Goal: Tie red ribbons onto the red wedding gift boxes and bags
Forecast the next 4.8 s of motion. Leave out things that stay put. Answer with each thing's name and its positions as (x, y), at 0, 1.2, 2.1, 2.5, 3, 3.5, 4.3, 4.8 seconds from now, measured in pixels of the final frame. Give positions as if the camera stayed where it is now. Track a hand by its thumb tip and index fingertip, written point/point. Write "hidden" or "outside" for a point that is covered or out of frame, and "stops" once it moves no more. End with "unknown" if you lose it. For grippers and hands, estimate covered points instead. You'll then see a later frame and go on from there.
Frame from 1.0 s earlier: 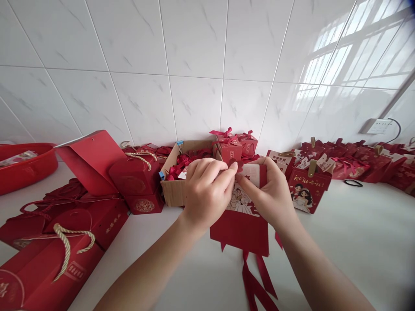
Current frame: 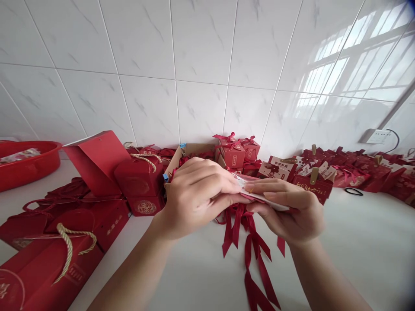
red gift bag with wedding picture card: (258, 195) (264, 186) (243, 202) (248, 206) (252, 208) (251, 207) (259, 194) (259, 197)
red ribbon strap: hidden (206, 187) (216, 202) (223, 196) (225, 204) (232, 227) (236, 206) (237, 197)
left hand: (249, 195)/(240, 199) (197, 195)/(192, 189) (221, 182)/(232, 183) (233, 196)/(243, 198) (232, 204)/(248, 208) (236, 213)/(241, 221) (241, 196)/(250, 203) (240, 189)/(247, 192)
right hand: (250, 205)/(264, 204) (260, 194)/(281, 193) (232, 212)/(243, 215) (239, 210)/(252, 211) (243, 210)/(255, 210) (253, 217)/(264, 220) (252, 201)/(267, 206) (251, 195)/(283, 198)

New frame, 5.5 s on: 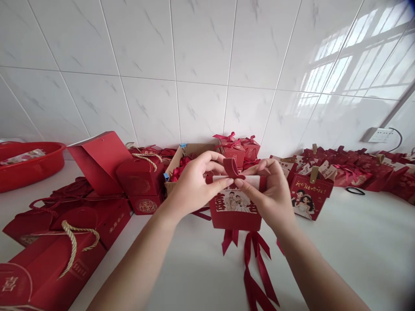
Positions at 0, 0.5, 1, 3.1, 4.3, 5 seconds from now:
red gift bag with wedding picture card: (236, 201) (209, 227) (266, 186) (298, 187) stops
plain red folded gift bag: (101, 162) (101, 162) (101, 162) hidden (237, 187) (258, 176)
red ribbon strap: (231, 168) (223, 181) (278, 153) hidden hidden hidden
left hand: (234, 179)/(228, 165) (230, 183)/(225, 185) (215, 163)/(208, 149) unknown
right hand: (237, 181)/(258, 173) (216, 204)/(218, 184) (271, 164)/(277, 155) (269, 166)/(281, 143) (256, 161)/(251, 162) (282, 153)/(279, 157)

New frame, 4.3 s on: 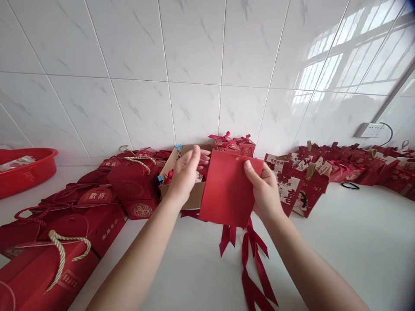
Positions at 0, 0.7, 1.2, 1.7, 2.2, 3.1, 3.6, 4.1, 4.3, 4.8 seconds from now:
plain red folded gift bag: (230, 188) (249, 176) (249, 179) (249, 179) (251, 179) (243, 191) (243, 196) (235, 201) (233, 203) (232, 204)
white wedding picture card: hidden (191, 178) (194, 178) (196, 178) (201, 173) (193, 143) (198, 148) (237, 174) (236, 174) (235, 180)
left hand: (199, 149)/(205, 158) (194, 179)/(187, 184) (194, 180)/(186, 190) (195, 180)/(189, 191) (192, 177)/(201, 175) (168, 139)/(164, 141) (175, 142)/(172, 144) (224, 163)/(221, 164) (229, 166)/(219, 164) (234, 170)/(222, 160)
right hand: (249, 161)/(245, 162) (275, 152)/(272, 156) (272, 154)/(272, 160) (270, 155)/(270, 160) (271, 154)/(271, 159) (255, 162)/(256, 166) (255, 164)/(254, 167) (261, 160)/(250, 162) (258, 161)/(253, 169) (236, 171)/(248, 162)

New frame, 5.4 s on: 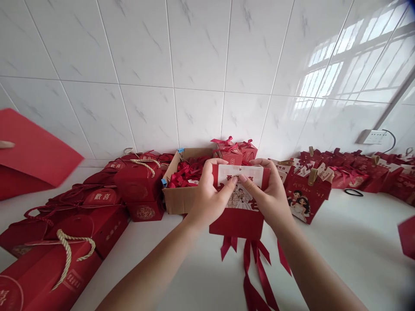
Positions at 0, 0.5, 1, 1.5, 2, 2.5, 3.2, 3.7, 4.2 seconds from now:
plain red folded gift bag: (238, 209) (237, 210) (237, 210) (232, 207) (251, 191) (288, 178) (293, 177) (293, 178) (289, 179)
white wedding picture card: (240, 186) (239, 187) (239, 188) (233, 184) (253, 169) (295, 156) (301, 154) (299, 156) (295, 156)
cardboard box of red ribbons: (185, 180) (185, 180) (185, 180) (185, 180) (185, 180) (185, 180) (195, 176) stops
left hand: (237, 176)/(228, 165) (232, 169)/(227, 167) (232, 171)/(226, 169) (226, 167)/(219, 165) (183, 147)/(188, 151) (200, 180)/(202, 181) (207, 202)/(200, 198) (209, 187)/(201, 194) (198, 197)/(209, 191)
right hand: (241, 177)/(252, 167) (241, 177)/(250, 163) (239, 178)/(249, 164) (238, 177)/(244, 166) (258, 167)/(260, 160) (300, 153)/(305, 143) (306, 152)/(311, 140) (302, 154)/(310, 140) (302, 155)/(307, 143)

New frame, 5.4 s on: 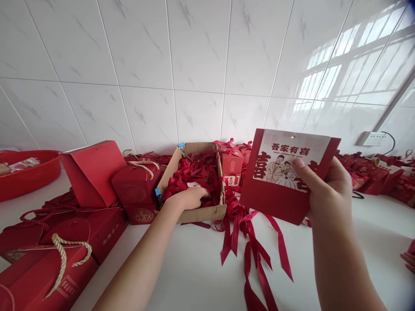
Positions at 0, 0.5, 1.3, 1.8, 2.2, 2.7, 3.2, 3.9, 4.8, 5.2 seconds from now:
plain red folded gift bag: (285, 183) (282, 184) (258, 193) (239, 207) (245, 198) (244, 194) (248, 194) (249, 194) (251, 195) (248, 200)
white wedding picture card: (290, 161) (286, 161) (258, 172) (235, 185) (239, 180) (239, 178) (241, 175) (240, 175) (241, 178) (241, 183)
red ribbon strap: hidden hidden (182, 137) (166, 161) (183, 186) (189, 200) (189, 186) (188, 188) (187, 207) (219, 237)
left hand: (201, 201)/(211, 201) (210, 183)/(212, 182) (190, 161)/(180, 157) (218, 183)/(202, 180) (230, 185)/(214, 183) (233, 187)/(209, 189) (236, 192)/(212, 191) (236, 193)/(213, 192) (238, 203)/(218, 195) (214, 188)/(210, 200)
right hand: (295, 160)/(298, 152) (292, 158)/(294, 151) (263, 173)/(267, 161) (242, 188)/(243, 178) (243, 187)/(254, 190) (242, 186)/(252, 184) (244, 186)/(255, 182) (244, 187)/(256, 186) (242, 190)/(258, 189) (247, 189)/(260, 194)

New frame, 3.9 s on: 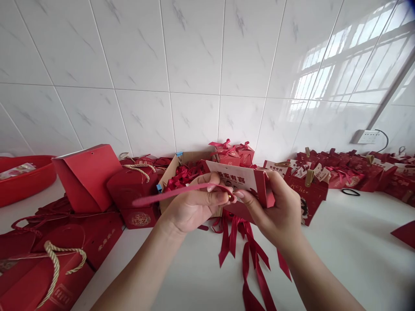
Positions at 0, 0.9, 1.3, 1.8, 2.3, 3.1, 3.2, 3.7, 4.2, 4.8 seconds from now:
plain red folded gift bag: (243, 195) (245, 197) (243, 202) (240, 203) (236, 213) (234, 221) (232, 221) (231, 217) (228, 215) (225, 224)
white wedding picture card: (235, 177) (236, 180) (235, 185) (234, 191) (232, 197) (232, 214) (230, 213) (229, 214) (224, 211) (223, 221)
red ribbon strap: (182, 191) (181, 211) (213, 240) (218, 227) (223, 241) (269, 199) (269, 242) (217, 197) (236, 263) (216, 201)
left hand: (229, 195)/(207, 195) (232, 205)/(212, 198) (208, 191)/(204, 203) (201, 184)/(202, 202) (212, 185)/(210, 188) (231, 187)/(219, 203) (219, 177)/(221, 201) (213, 181)/(210, 170) (190, 202)/(188, 209) (197, 186)/(224, 181)
right hand: (238, 189)/(251, 187) (236, 192)/(252, 191) (242, 191)/(254, 195) (234, 196)/(241, 192) (230, 201)/(234, 190) (228, 203)/(246, 197) (230, 202)/(244, 198) (218, 218)/(233, 215) (227, 215)/(239, 216) (220, 219)/(234, 217)

